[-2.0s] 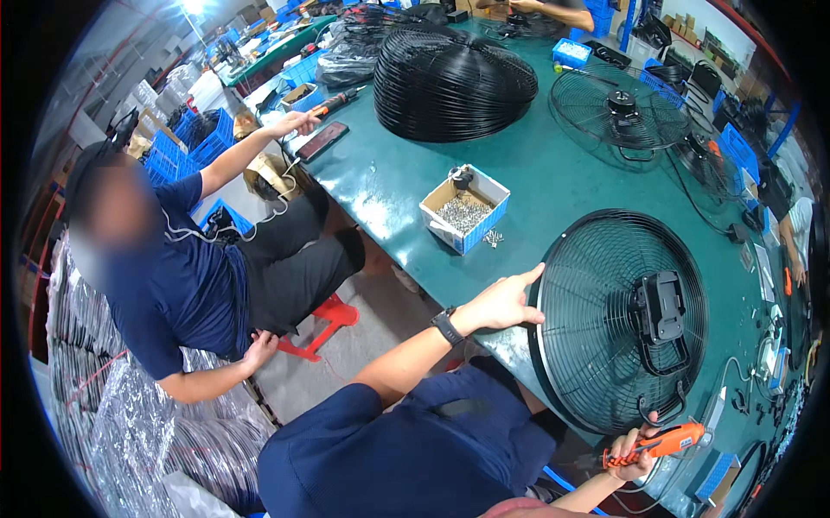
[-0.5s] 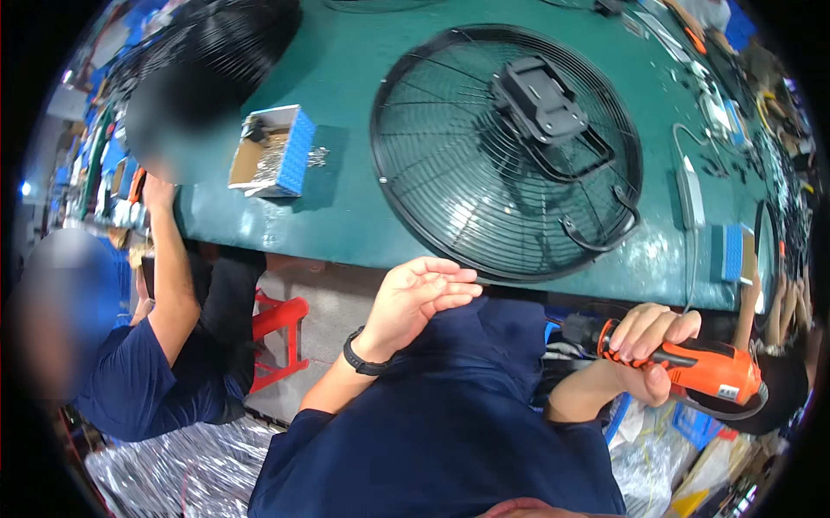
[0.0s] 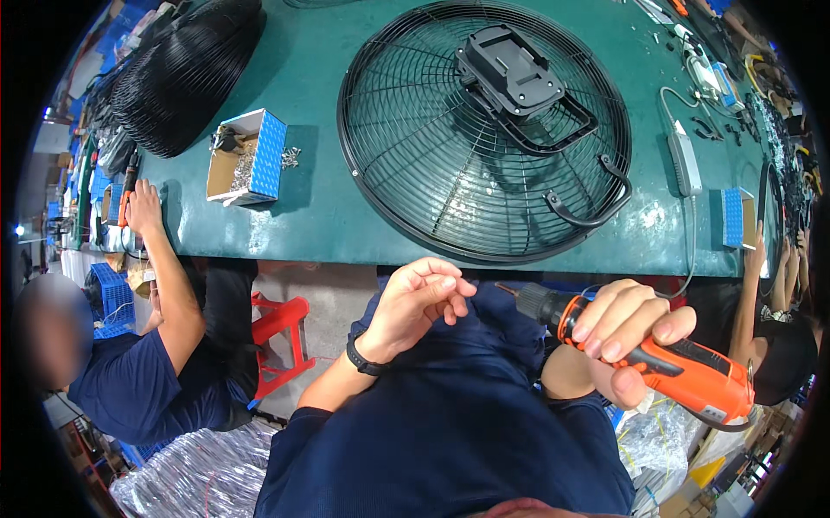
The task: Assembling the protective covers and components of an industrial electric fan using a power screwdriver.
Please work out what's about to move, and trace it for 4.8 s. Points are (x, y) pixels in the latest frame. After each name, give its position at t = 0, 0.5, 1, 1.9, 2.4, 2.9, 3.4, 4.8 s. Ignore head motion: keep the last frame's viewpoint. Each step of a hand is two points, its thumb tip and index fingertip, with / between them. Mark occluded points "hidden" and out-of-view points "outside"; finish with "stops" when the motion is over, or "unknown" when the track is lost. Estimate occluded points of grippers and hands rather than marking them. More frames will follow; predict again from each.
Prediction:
orange power screwdriver: (648, 356) (617, 358) (609, 345) (606, 357) (604, 351) (607, 352) (592, 365) (564, 268)
left hand: (446, 273)/(457, 277) (446, 271)/(462, 275) (447, 276)/(466, 285) (461, 268)/(473, 280) (467, 268)/(478, 280) (467, 273)/(482, 284) (467, 267)/(485, 275) (462, 294)/(471, 278)
right hand: (608, 383)/(663, 335) (569, 381)/(630, 333) (567, 374)/(624, 315) (551, 366)/(612, 319) (570, 364)/(616, 309) (576, 371)/(622, 312) (543, 381)/(606, 333) (461, 281)/(478, 216)

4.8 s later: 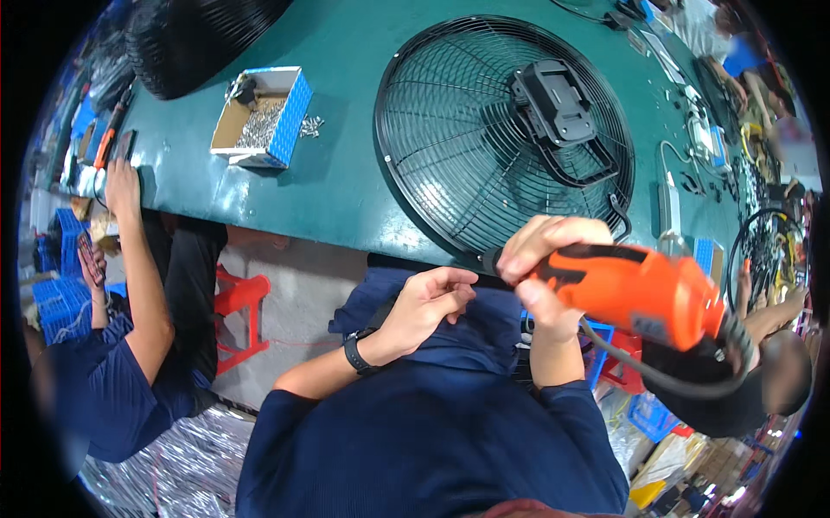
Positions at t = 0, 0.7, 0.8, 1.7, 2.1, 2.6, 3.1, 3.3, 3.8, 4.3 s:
orange power screwdriver: (610, 285) (633, 269) (633, 265) (649, 328) (652, 373) (644, 365) (644, 372) (627, 385) (605, 377) (659, 358)
black fan guard with rim, motor and handle: (506, 142) (514, 142) (515, 141) (491, 130) stops
small silver screw: hidden hidden hidden hidden hidden (506, 292) (505, 299) (509, 285) (520, 265) hidden
left hand: (468, 296)/(475, 282) (448, 278)/(417, 220) (448, 278)/(418, 219) (436, 250)/(445, 254) (479, 272)/(489, 276) (497, 280)/(507, 293) (498, 286)/(507, 299) (502, 277)/(513, 286) (514, 264)/(521, 283) (481, 257)/(491, 268)
right hand: (517, 284)/(546, 230) (619, 265)/(622, 246) (619, 261)/(621, 242) (620, 324)/(645, 290) (624, 375)/(667, 344) (626, 376)/(669, 345) (614, 382)/(663, 348) (584, 384)/(643, 363) (560, 355)/(614, 342) (657, 367)/(678, 334)

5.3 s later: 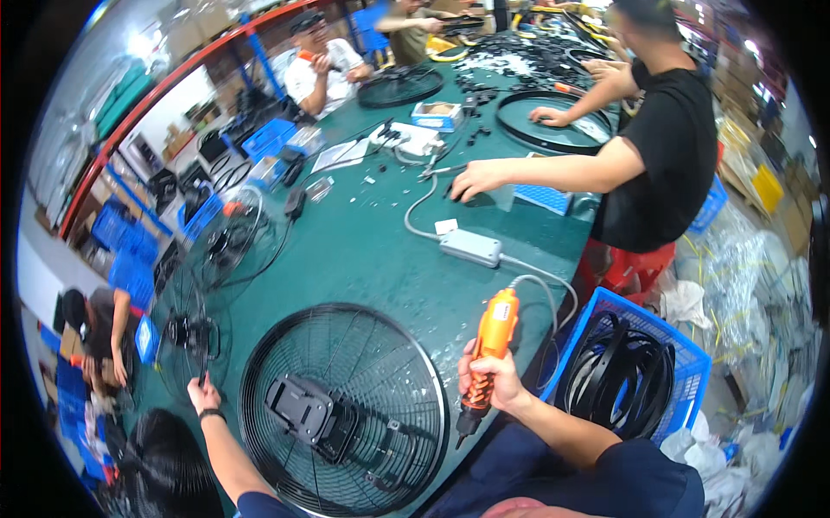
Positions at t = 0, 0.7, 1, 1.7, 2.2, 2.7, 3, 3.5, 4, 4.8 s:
orange power screwdriver: (489, 356) (484, 356) (484, 355) (483, 354) (491, 353) (488, 361) (492, 361) (494, 361) (491, 361) (510, 378)
rimless wire fan guard with motor: (195, 337) (199, 319) (301, 250) (380, 225) (365, 273) (365, 273) (365, 273) hidden hidden hidden
left hand: (193, 377)/(198, 376) (170, 372)/(181, 370) (251, 298)/(269, 297) (415, 235)/(435, 250) (403, 401)/(416, 377) (379, 490)/(368, 473) (411, 498)/(389, 472) (431, 511)/(424, 492) (431, 483)/(394, 461) (439, 506)/(442, 507)
right hand: (476, 365)/(469, 350) (469, 365)/(467, 351) (471, 361)/(466, 347) (473, 357)/(468, 343) (479, 356)/(473, 342) (480, 352)/(471, 340) (483, 350)/(475, 338) (486, 348)/(477, 336) (483, 349)/(476, 337) (505, 367)/(495, 345)

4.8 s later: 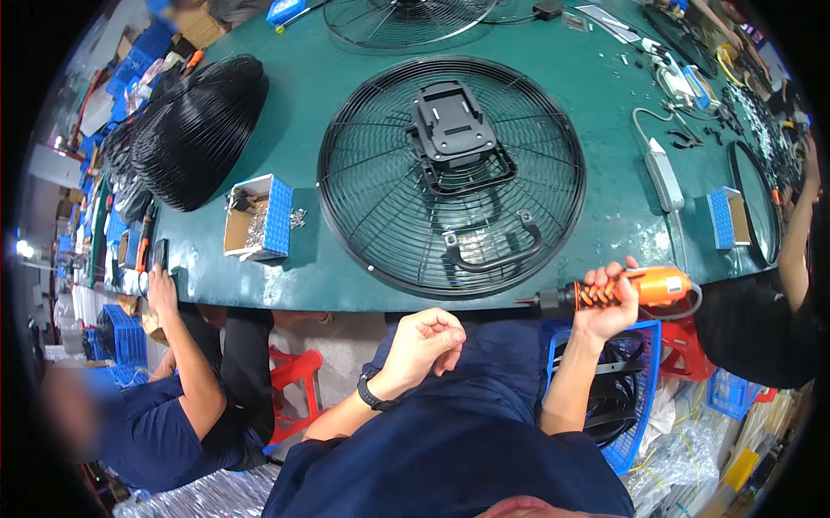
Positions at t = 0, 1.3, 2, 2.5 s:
orange power screwdriver: (616, 291) (597, 376) (560, 390) (534, 382)
small silver screw: hidden (483, 320) (500, 295) (496, 293)
left hand: (461, 331)/(459, 335) (471, 312)/(482, 321) (493, 295)/(507, 302) (493, 294)/(503, 302)
right hand: (627, 280)/(632, 257) (567, 399)/(624, 359) (514, 387)/(568, 369) (490, 376)/(534, 358)

